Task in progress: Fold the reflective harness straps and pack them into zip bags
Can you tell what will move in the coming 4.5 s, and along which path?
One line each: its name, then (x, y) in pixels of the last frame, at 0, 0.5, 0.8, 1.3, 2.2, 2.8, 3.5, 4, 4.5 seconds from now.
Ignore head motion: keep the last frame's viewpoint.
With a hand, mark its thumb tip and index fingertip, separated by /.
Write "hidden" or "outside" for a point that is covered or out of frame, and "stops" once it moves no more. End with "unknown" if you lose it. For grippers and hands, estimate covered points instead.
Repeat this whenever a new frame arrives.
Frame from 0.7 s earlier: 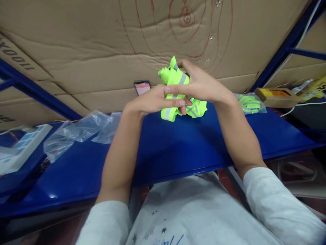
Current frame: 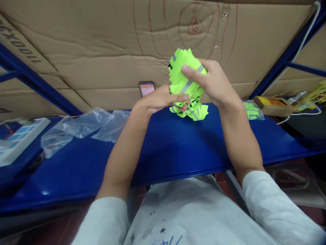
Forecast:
neon yellow reflective harness: (186, 76) (185, 75) (189, 64) (198, 54) (196, 63) (201, 69) (198, 71) (198, 65) (198, 46)
left hand: (193, 97)/(189, 102) (194, 105)/(186, 107) (188, 89)/(175, 94) (180, 49)/(173, 57) (182, 79)/(178, 86) (201, 93)/(202, 46) (193, 91)/(182, 66) (170, 32)/(157, 39) (194, 59)/(186, 67)
right hand: (179, 67)/(180, 78) (183, 58)/(177, 79) (193, 43)/(174, 66) (203, 35)/(199, 52) (199, 44)/(195, 62) (194, 47)/(189, 69) (200, 45)/(196, 68) (196, 46)/(201, 64) (192, 43)/(198, 35)

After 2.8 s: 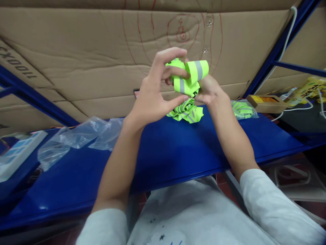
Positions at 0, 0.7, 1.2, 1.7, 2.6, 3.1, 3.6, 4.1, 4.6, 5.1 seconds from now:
neon yellow reflective harness: (187, 76) (186, 78) (185, 72) (182, 56) (169, 60) (176, 119) (168, 142) (172, 126) (174, 132) (177, 139)
clear zip bag: (108, 135) (108, 135) (108, 135) (108, 135) (108, 135) (108, 135) (119, 132) (143, 130) (144, 133) (148, 139)
left hand: (188, 98)/(183, 57) (183, 97)/(170, 74) (152, 47)/(142, 54) (180, 68)/(174, 75) (151, 99)/(144, 80) (133, 129)/(113, 116) (137, 132)/(123, 114) (159, 142)/(153, 115) (164, 142)/(158, 118) (169, 149)/(170, 126)
right hand: (180, 56)/(177, 76) (185, 54)/(184, 75) (180, 56)/(188, 71) (175, 54)/(181, 46) (164, 77)/(173, 53) (175, 128)/(175, 112) (170, 145)/(162, 135) (171, 131)/(174, 124) (171, 133)/(173, 130) (173, 137)/(176, 137)

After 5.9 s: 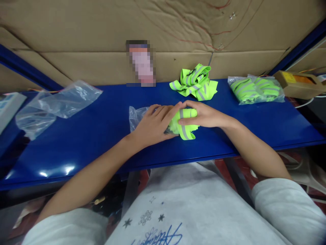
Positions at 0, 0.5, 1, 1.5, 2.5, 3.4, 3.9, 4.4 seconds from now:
neon yellow reflective harness: (183, 122) (186, 127) (180, 125) (178, 116) (184, 98) (184, 99) (175, 107) (179, 120)
clear zip bag: (150, 120) (150, 126) (147, 124) (145, 119) (136, 118) (132, 119) stops
left hand: (177, 134)/(181, 103) (179, 141)/(178, 114) (178, 139)/(176, 108) (172, 129)/(169, 103) (166, 127)/(157, 94) (189, 120)/(181, 84) (175, 116)/(174, 96) (187, 128)/(177, 105)
right hand: (179, 122)/(179, 114) (181, 127)/(182, 121) (176, 124)/(178, 116) (177, 117)/(178, 109) (187, 100)/(188, 88) (176, 108)/(185, 92) (180, 102)/(181, 109) (175, 127)/(170, 100)

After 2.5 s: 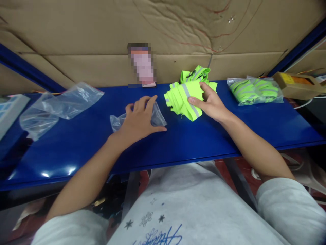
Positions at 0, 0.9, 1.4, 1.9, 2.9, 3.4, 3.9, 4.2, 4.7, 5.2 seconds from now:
neon yellow reflective harness: (184, 99) (184, 101) (175, 108) (179, 121) (178, 119) (180, 123) (192, 98) (185, 102) (181, 109) (181, 109)
clear zip bag: (138, 119) (133, 120) (133, 120) (133, 120) (133, 120) (133, 120) (138, 121) (154, 116) (155, 120) (156, 121)
left hand: (166, 128)/(157, 96) (189, 120)/(181, 86) (175, 117)/(174, 97) (187, 129)/(177, 107) (186, 115)/(183, 103) (188, 118)/(185, 107) (159, 119)/(145, 86) (174, 125)/(169, 94) (178, 127)/(176, 96) (185, 128)/(177, 96)
right hand: (187, 101)/(187, 89) (177, 109)/(184, 94) (180, 103)/(181, 110) (175, 128)/(170, 101) (177, 136)/(170, 104) (176, 131)/(171, 116) (187, 101)/(192, 86) (181, 103)/(186, 90) (177, 115)/(178, 98) (175, 117)/(177, 98)

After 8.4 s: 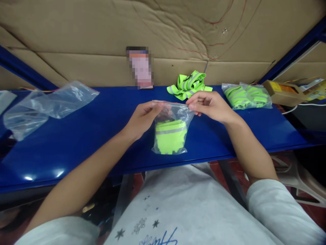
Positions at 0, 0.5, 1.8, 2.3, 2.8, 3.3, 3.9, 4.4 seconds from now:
neon yellow reflective harness: (171, 136) (170, 133) (168, 130) (169, 132) (171, 136) stops
clear zip bag: (172, 127) (170, 125) (168, 123) (169, 126) (171, 130) (172, 134) (172, 134) (172, 131)
left hand: (167, 104)/(171, 107) (164, 100)/(168, 107) (164, 103)/(164, 103) (168, 106)/(167, 106) (172, 111)/(169, 110) (174, 114)/(171, 113) (172, 113)/(174, 111) (164, 110)/(166, 107)
right hand: (188, 108)/(187, 106) (187, 108)/(190, 107) (183, 102)/(186, 103) (180, 106)/(184, 106) (178, 111)/(180, 111) (177, 115)/(178, 115) (179, 113)/(177, 112) (184, 109)/(181, 105)

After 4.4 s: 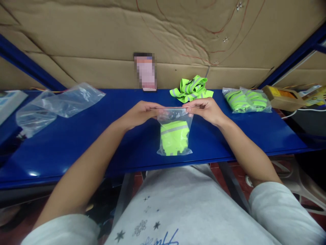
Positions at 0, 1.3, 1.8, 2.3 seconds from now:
neon yellow reflective harness: (174, 137) (181, 113) (270, 78) (259, 90)
clear zip bag: (174, 131) (177, 106) (273, 74) (259, 88)
left hand: (167, 111)/(169, 109) (158, 95)/(157, 93) (172, 113)/(169, 102) (149, 102)/(148, 93)
right hand: (186, 111)/(183, 107) (183, 119)/(184, 104) (270, 76)/(280, 73) (284, 84)/(278, 85)

